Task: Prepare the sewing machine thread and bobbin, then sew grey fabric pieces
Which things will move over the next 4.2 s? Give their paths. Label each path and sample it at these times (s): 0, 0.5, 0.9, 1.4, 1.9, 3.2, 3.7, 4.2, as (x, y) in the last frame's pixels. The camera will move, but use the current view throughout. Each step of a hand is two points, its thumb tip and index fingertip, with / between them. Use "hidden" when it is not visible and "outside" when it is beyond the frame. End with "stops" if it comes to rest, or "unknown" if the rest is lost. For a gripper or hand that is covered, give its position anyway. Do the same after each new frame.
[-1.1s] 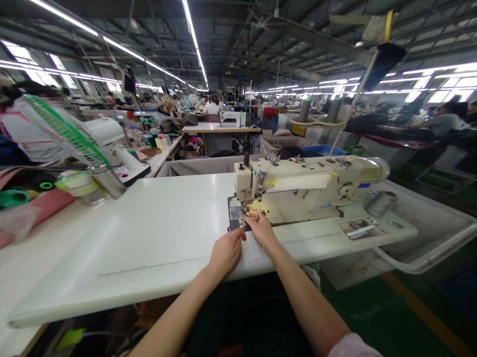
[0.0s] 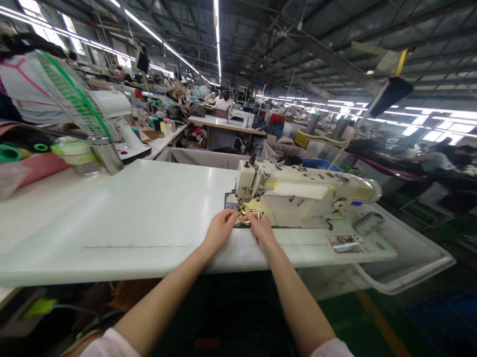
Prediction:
pink-handled thread snips: (259, 216) (250, 233) (248, 234) (244, 231) hidden (256, 269) (253, 246) (241, 239)
left hand: (238, 213)/(240, 219) (241, 194)/(242, 194) (247, 180)/(253, 178) (239, 215)/(242, 220) (245, 183)/(252, 184) (226, 224)/(221, 237) (247, 244)/(235, 257) (238, 238)/(228, 251)
right hand: (246, 213)/(245, 219) (239, 220)/(239, 219) (238, 220)/(236, 220) (236, 208)/(242, 219) (243, 230)/(239, 234) (247, 267)/(245, 258) (244, 227)/(237, 232) (234, 222)/(229, 225)

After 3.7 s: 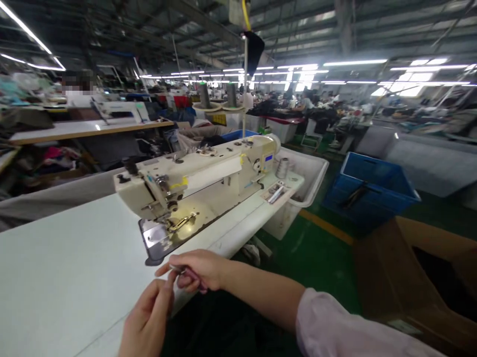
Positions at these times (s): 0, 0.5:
pink-handled thread snips: (191, 275) (172, 279)
left hand: (176, 284)/(172, 307) (160, 287)/(160, 308)
right hand: (167, 263)/(160, 278) (150, 269)/(143, 278)

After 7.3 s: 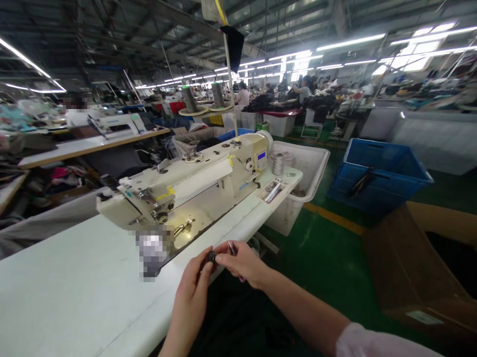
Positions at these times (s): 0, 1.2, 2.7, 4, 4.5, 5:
pink-handled thread snips: (235, 256) (245, 246) (242, 253) hidden hidden hidden
dark metal bobbin case: (212, 257) (214, 245) (197, 256) (199, 242) stops
bobbin with dark thread: hidden (228, 253) (230, 261) (263, 191) hidden hidden
left hand: (212, 263)/(211, 250) (212, 247)/(218, 241) (195, 257)/(200, 254) (203, 242)/(196, 237) (198, 241)/(193, 236) (194, 245)/(192, 237)
right hand: (214, 259)/(215, 255) (229, 256)/(228, 251) (234, 251)/(228, 263) (263, 193)/(263, 193) (269, 184)/(271, 185) (259, 189)/(261, 188)

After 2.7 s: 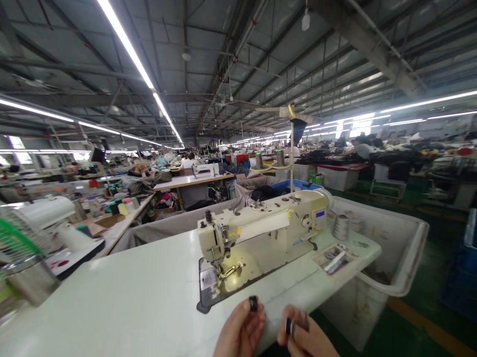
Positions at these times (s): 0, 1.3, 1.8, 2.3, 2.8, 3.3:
pink-handled thread snips: (304, 322) hidden hidden hidden (284, 311) hidden
dark metal bobbin case: (253, 302) (255, 287) (253, 283) (253, 285) (268, 303) hidden
bobbin with dark thread: (289, 326) (326, 252) hidden hidden hidden hidden
left hand: (253, 302)/(256, 302) (260, 289)/(252, 280) (256, 285)/(249, 278) (253, 288)/(248, 278) (270, 304)/(267, 291) (269, 306)/(262, 289)
right hand: (296, 314)/(285, 329) (325, 255)/(325, 254) (334, 245)/(336, 248) (321, 248)/(324, 248) (272, 308)/(270, 300) (283, 306)/(271, 294)

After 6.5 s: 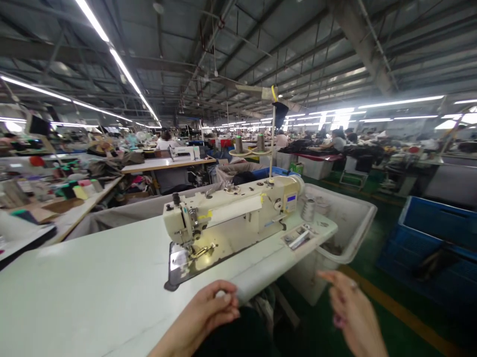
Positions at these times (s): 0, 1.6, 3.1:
pink-handled thread snips: (346, 302) (378, 313) outside
silver bobbin with grey thread: (221, 296) (215, 284) (178, 274)
left hand: (233, 296)/(233, 293) (220, 288)/(225, 278) (186, 277)/(191, 261)
right hand: (334, 276)/(319, 277) (335, 284)/(330, 279) outside

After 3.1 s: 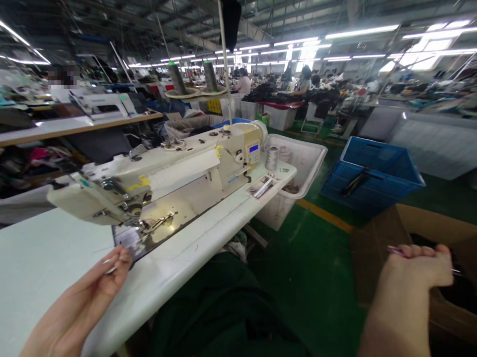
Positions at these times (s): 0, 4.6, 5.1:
pink-handled thread snips: (421, 260) (285, 246) (303, 233)
silver bobbin with grey thread: (112, 265) (185, 246) (184, 243)
left hand: (128, 262)/(128, 245) (195, 249)/(195, 240) (198, 246)/(199, 236)
right hand: (412, 239)/(419, 236) (280, 228)/(276, 232) (293, 216)/(290, 215)

